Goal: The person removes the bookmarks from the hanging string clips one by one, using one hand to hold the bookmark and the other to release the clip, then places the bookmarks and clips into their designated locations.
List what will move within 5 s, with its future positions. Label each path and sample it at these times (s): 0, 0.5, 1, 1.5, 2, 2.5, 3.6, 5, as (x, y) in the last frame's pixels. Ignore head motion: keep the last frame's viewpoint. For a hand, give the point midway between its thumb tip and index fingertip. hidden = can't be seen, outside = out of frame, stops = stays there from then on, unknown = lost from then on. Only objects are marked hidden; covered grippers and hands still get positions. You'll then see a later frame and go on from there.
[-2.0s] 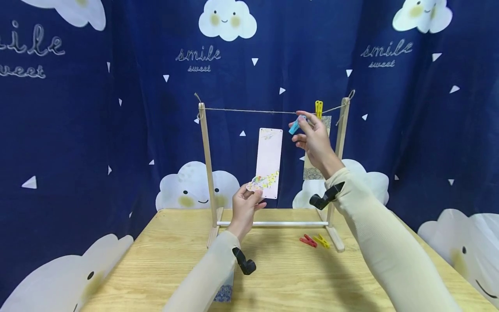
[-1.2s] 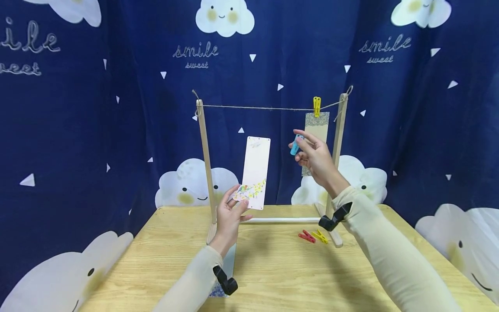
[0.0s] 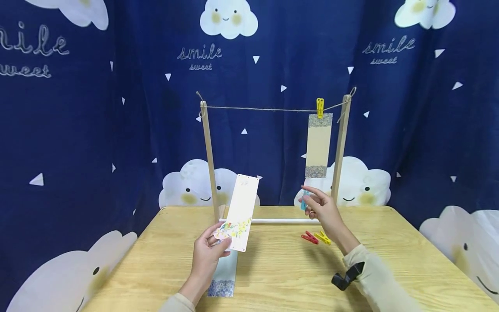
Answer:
pink floral bookmark: (241, 212) (239, 229) (230, 251) (231, 262) (229, 265) (228, 267) stops
blue clothespin: (304, 201) (305, 224) (306, 242) (305, 245) (306, 242) (305, 245) (304, 244) (309, 252)
left hand: (229, 231) (226, 244) (220, 263) (222, 276) (218, 283) (219, 283) (218, 266) (248, 227)
right hand: (304, 192) (302, 216) (301, 233) (299, 237) (301, 240) (300, 244) (302, 241) (311, 202)

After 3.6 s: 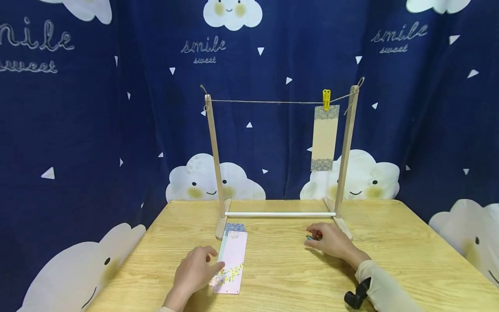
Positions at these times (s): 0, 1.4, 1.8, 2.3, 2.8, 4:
left hand: (224, 259) (254, 221) (262, 213) (269, 203) (275, 199) (282, 181)
right hand: (307, 235) (317, 196) (318, 185) (323, 175) (324, 166) (330, 139)

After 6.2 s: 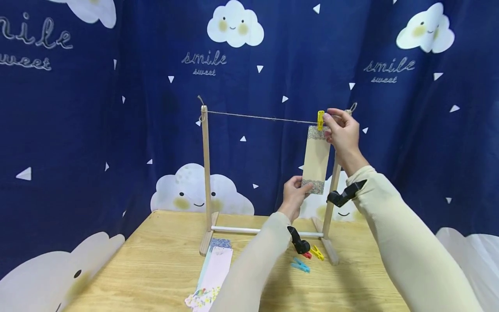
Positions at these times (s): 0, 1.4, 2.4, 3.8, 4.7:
cream bookmark with patterned ends: (316, 160) (314, 161) (312, 158) (292, 167) (279, 174)
yellow clothespin: (320, 120) (321, 124) (328, 118) (323, 134) (320, 148)
left hand: (313, 181) (312, 180) (310, 178) (288, 186) (276, 194)
right hand: (326, 113) (327, 115) (339, 113) (329, 124) (325, 139)

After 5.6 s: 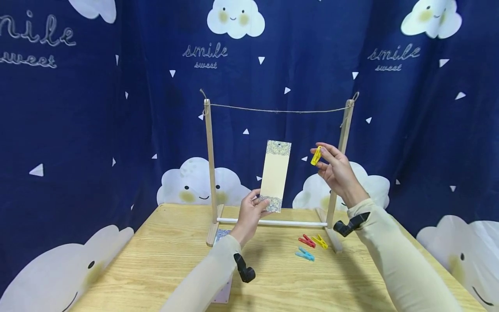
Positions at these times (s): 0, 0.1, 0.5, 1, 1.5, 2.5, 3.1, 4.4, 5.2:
cream bookmark with patterned ends: (274, 176) (274, 177) (268, 182) (264, 185) (257, 193) (241, 219) (237, 234) (225, 266) (225, 270)
yellow clothespin: (316, 156) (316, 158) (313, 165) (312, 172) (314, 179) (316, 200) (315, 218) (324, 251) (321, 249)
left hand: (271, 196) (270, 196) (265, 202) (260, 207) (253, 215) (236, 239) (229, 245) (221, 275) (222, 281)
right hand: (321, 147) (320, 148) (317, 155) (315, 162) (317, 170) (317, 190) (316, 209) (317, 244) (315, 247)

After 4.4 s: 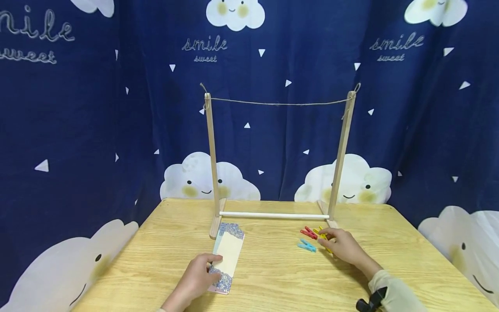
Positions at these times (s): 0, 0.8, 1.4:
left hand: (224, 267) (225, 274) (225, 280)

